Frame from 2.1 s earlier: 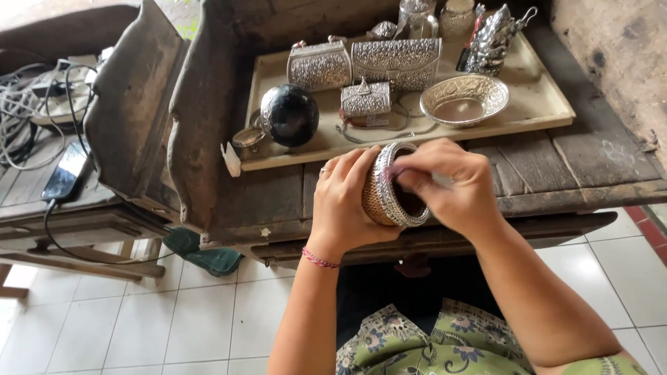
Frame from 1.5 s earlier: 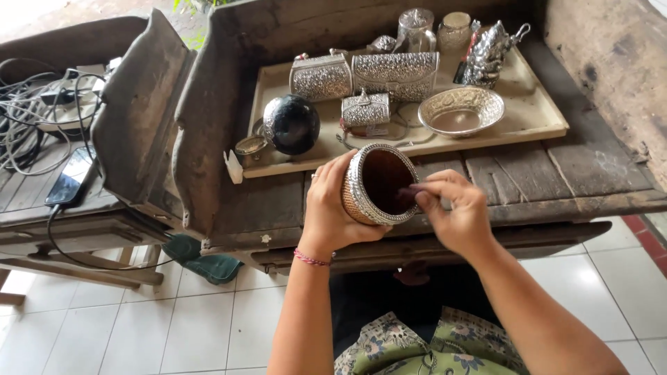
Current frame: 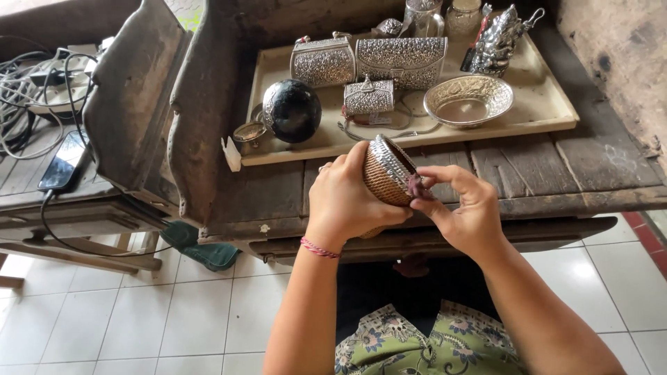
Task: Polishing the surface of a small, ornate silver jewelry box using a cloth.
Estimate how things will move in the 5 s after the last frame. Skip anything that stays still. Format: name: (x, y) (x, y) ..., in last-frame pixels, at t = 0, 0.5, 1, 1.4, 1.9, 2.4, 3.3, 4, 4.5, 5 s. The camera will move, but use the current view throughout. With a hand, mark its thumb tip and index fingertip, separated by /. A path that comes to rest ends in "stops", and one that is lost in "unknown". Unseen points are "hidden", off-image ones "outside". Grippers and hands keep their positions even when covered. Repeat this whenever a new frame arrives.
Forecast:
small purple polishing cloth: (417, 186) (408, 190) (411, 186) (409, 186) (414, 180) (409, 181) (399, 184) (407, 182) (415, 191) (404, 174)
left hand: (407, 219)/(371, 147) (406, 221)/(372, 148) (411, 219)/(370, 149) (405, 217)/(368, 146) (401, 215)/(363, 144) (414, 222)/(373, 146) (411, 218)/(370, 146) (398, 211)/(366, 133) stops
right hand: (405, 198)/(417, 177) (411, 198)/(412, 180) (409, 196)/(405, 172) (415, 190)/(410, 172) (423, 193)/(424, 190) (406, 184)/(417, 178) (402, 176)/(405, 176) (407, 177)/(406, 175) (407, 195)/(409, 184) (398, 177)/(404, 185)

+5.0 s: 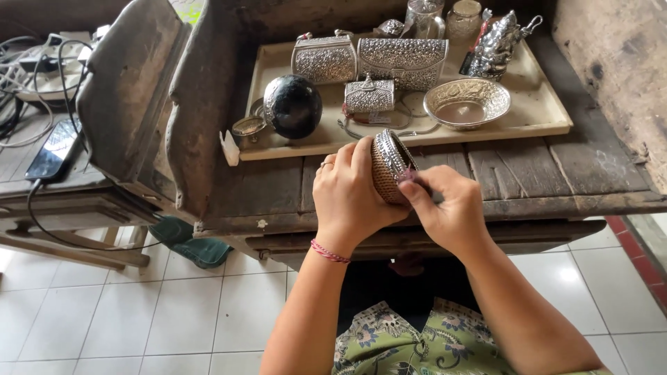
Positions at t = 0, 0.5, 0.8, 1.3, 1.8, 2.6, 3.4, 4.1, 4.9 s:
small purple polishing cloth: (407, 176) (410, 186) (408, 171) (416, 184) (410, 178) (419, 190) (401, 181) (407, 173) (398, 179)
left hand: (405, 211)/(369, 137) (412, 208)/(372, 141) (410, 196)/(377, 139) (409, 201)/(372, 139) (408, 203)/(375, 140) (406, 207)/(370, 139) (405, 200)/(364, 136) (409, 202)/(373, 137) (399, 206)/(361, 136)
right hand: (402, 179)/(407, 187) (417, 187)/(409, 170) (414, 166)/(421, 177) (415, 181)/(423, 183) (413, 178)/(420, 178) (410, 189)/(416, 185) (399, 183)/(404, 167) (404, 170)/(406, 168) (398, 181)/(403, 182)

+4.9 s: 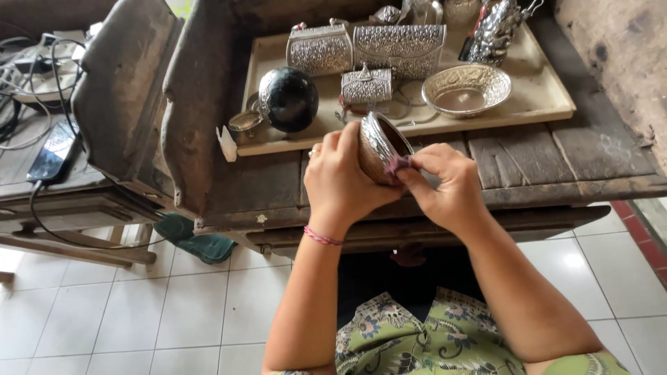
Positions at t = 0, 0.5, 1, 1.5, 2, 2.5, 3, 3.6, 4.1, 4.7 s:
woven round box with silver rim: (384, 147) (385, 148) (385, 148) (380, 148) (396, 155) (395, 153) (400, 154) (404, 156) (395, 152) (397, 151)
small purple polishing cloth: (396, 167) (397, 167) (409, 169) (409, 171) (416, 180) (408, 172) (416, 177) (419, 173) (434, 173) (410, 179)
left hand: (397, 194)/(357, 124) (398, 183)/(359, 122) (399, 188)/(357, 123) (392, 192)/(352, 121) (410, 205)/(377, 129) (411, 199)/(373, 129) (414, 203)/(378, 130) (419, 208)/(383, 132) (409, 202)/(371, 129) (411, 194)/(368, 127)
right hand: (396, 169)/(402, 169) (394, 169)/(405, 165) (398, 174)/(407, 170) (408, 177)/(409, 162) (412, 185)/(417, 180) (406, 175)/(410, 172) (412, 176)/(417, 164) (412, 174)/(420, 170) (434, 177)/(434, 163) (410, 173)/(420, 167)

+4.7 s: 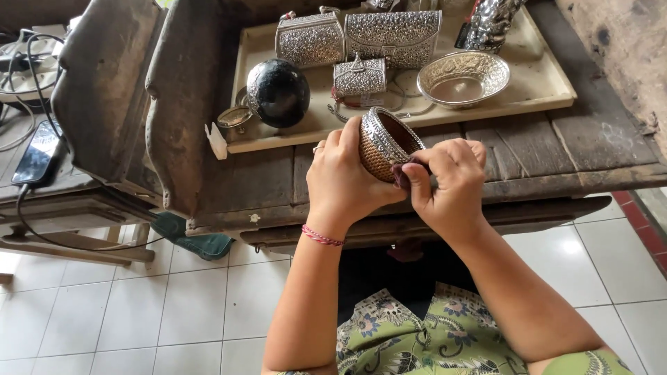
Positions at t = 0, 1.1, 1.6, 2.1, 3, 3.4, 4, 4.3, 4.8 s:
small purple polishing cloth: (404, 173) (418, 172) (413, 172) (408, 172) (406, 168) (385, 154) (386, 151) (394, 167) (381, 154)
right hand: (404, 168)/(414, 161) (413, 170)/(421, 159) (411, 174)/(417, 161) (402, 175)/(409, 169) (408, 165)/(414, 162) (385, 152)/(396, 149) (389, 147)/(401, 147) (395, 166)/(401, 159) (380, 154)/(393, 153)

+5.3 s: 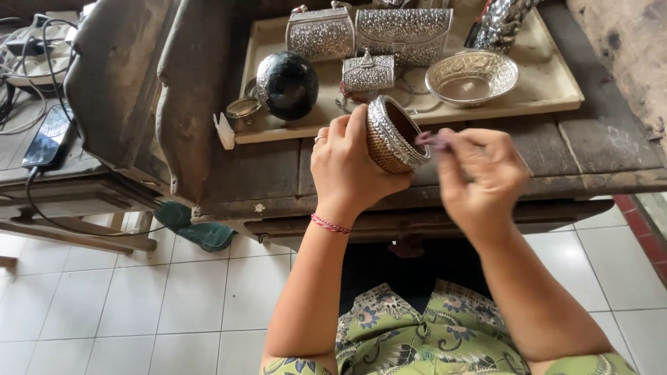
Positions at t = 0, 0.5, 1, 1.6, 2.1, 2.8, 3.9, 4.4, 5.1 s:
small purple polishing cloth: (431, 141) (410, 153) (419, 159) (420, 158) (410, 151) (418, 154) (411, 151) (408, 142) (417, 155)
right hand: (439, 145)/(440, 140) (404, 159)/(411, 148) (413, 166)/(419, 154) (413, 166)/(419, 157) (397, 167)/(405, 153) (406, 162)/(416, 155) (401, 160)/(409, 159) (397, 150)/(406, 143) (412, 167)/(410, 147)

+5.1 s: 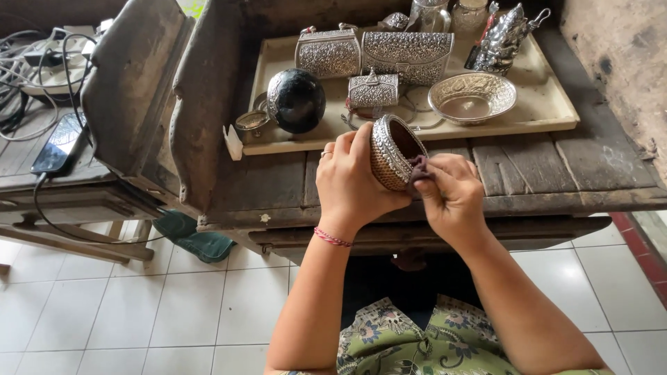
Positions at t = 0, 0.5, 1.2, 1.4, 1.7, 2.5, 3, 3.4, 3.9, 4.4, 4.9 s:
woven round box with silver rim: (397, 152) (395, 153) (397, 159) (398, 165) (398, 165) (398, 165) (404, 169) (397, 166) (396, 165) (392, 164) (391, 167)
small purple polishing cloth: (419, 171) (408, 163) (417, 176) (432, 190) (416, 176) (429, 188) (424, 179) (437, 191) (416, 184) (412, 184) (419, 192)
left hand: (411, 197)/(368, 123) (412, 194)/(374, 126) (412, 203)/(375, 129) (413, 215)/(376, 142) (420, 216)/(380, 142) (413, 214)/(380, 141) (421, 222)/(388, 144) (404, 213)/(375, 141) (415, 214)/(381, 140) (407, 212)/(378, 141) (397, 215)/(362, 131)
right hand: (415, 182)/(413, 164) (398, 174)/(409, 157) (406, 184)/(414, 173) (424, 191)/(426, 183) (406, 184)/(420, 179) (411, 194)/(419, 194) (413, 182)/(426, 189) (433, 197)/(433, 188) (406, 188)/(407, 178) (403, 189)/(407, 177) (408, 195)/(412, 189)

